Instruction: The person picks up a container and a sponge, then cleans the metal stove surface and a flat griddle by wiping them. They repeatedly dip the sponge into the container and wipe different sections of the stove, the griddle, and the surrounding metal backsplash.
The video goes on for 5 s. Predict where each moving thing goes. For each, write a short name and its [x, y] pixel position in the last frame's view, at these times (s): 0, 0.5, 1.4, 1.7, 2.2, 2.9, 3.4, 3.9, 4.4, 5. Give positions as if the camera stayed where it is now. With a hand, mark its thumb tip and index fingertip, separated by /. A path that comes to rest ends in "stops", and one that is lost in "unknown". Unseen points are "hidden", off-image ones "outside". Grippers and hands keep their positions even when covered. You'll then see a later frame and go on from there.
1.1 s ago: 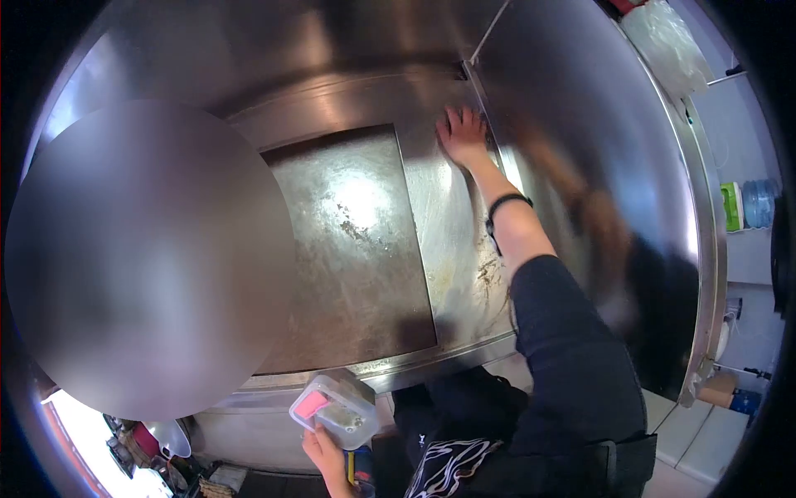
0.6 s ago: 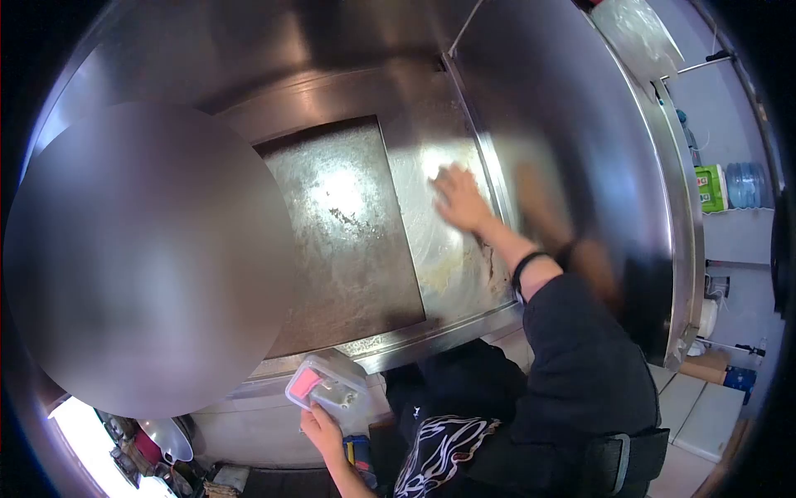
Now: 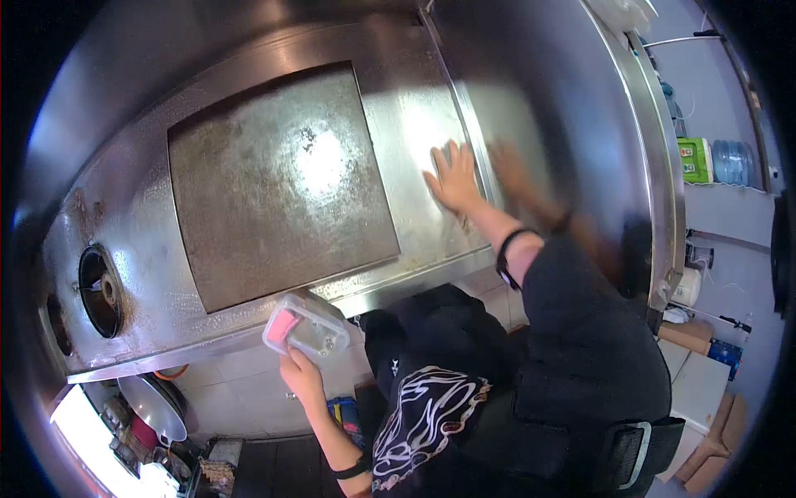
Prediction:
clear plastic container with pink sponge inside: [306, 329] [303, 330] [302, 327] [304, 332] [308, 334] [307, 335] [304, 335] [301, 347] [309, 442] [305, 469]
small grey scouring sponge: [450, 159] [456, 186] [426, 155] [423, 131] [419, 94] [414, 50] [431, 91] [438, 184] [346, 286] [411, 267]
left hand: [290, 348]/[294, 348] [289, 345]/[293, 343] [290, 347]/[296, 351] [290, 349]/[295, 349] [292, 350]/[298, 350] [293, 350]/[299, 350] [290, 350]/[293, 350] [287, 367]/[298, 371] [304, 459]/[312, 455] [302, 483]/[310, 477]
right hand: [423, 171]/[432, 147] [433, 207]/[435, 179] [412, 175]/[410, 147] [365, 122]/[367, 98] [350, 66]/[350, 49] [396, 50]/[405, 40] [415, 99]/[422, 81] [424, 202]/[426, 178] [327, 306]/[327, 282] [391, 278]/[394, 254]

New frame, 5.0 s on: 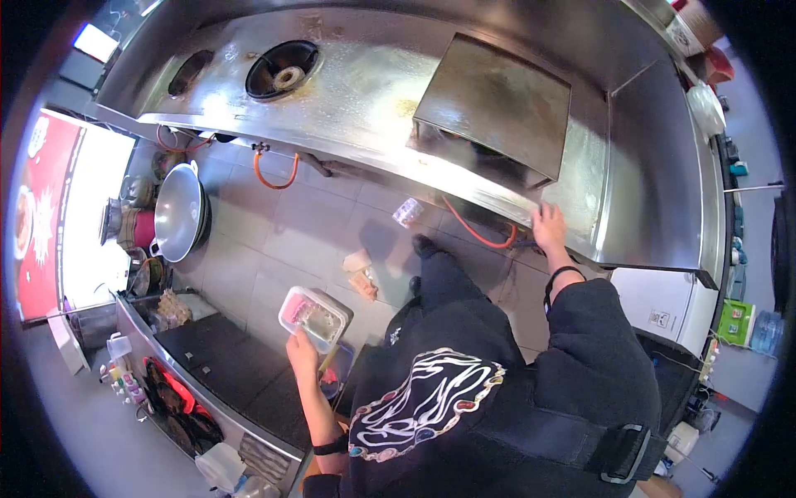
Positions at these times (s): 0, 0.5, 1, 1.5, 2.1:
clear plastic container with pink sponge inside: [315, 319] [269, 280] [217, 221] [200, 194] [212, 194]
small grey scouring sponge: [544, 213] [361, 142] [364, 56] [367, 48] [349, 40]
left hand: [297, 328]/[307, 334] [252, 289]/[266, 296] [204, 225]/[214, 227] [186, 197]/[195, 199] [199, 198]/[207, 200]
right hand: [529, 209]/[537, 200] [352, 157]/[355, 141] [353, 69]/[361, 58] [353, 63]/[361, 54] [338, 51]/[342, 40]

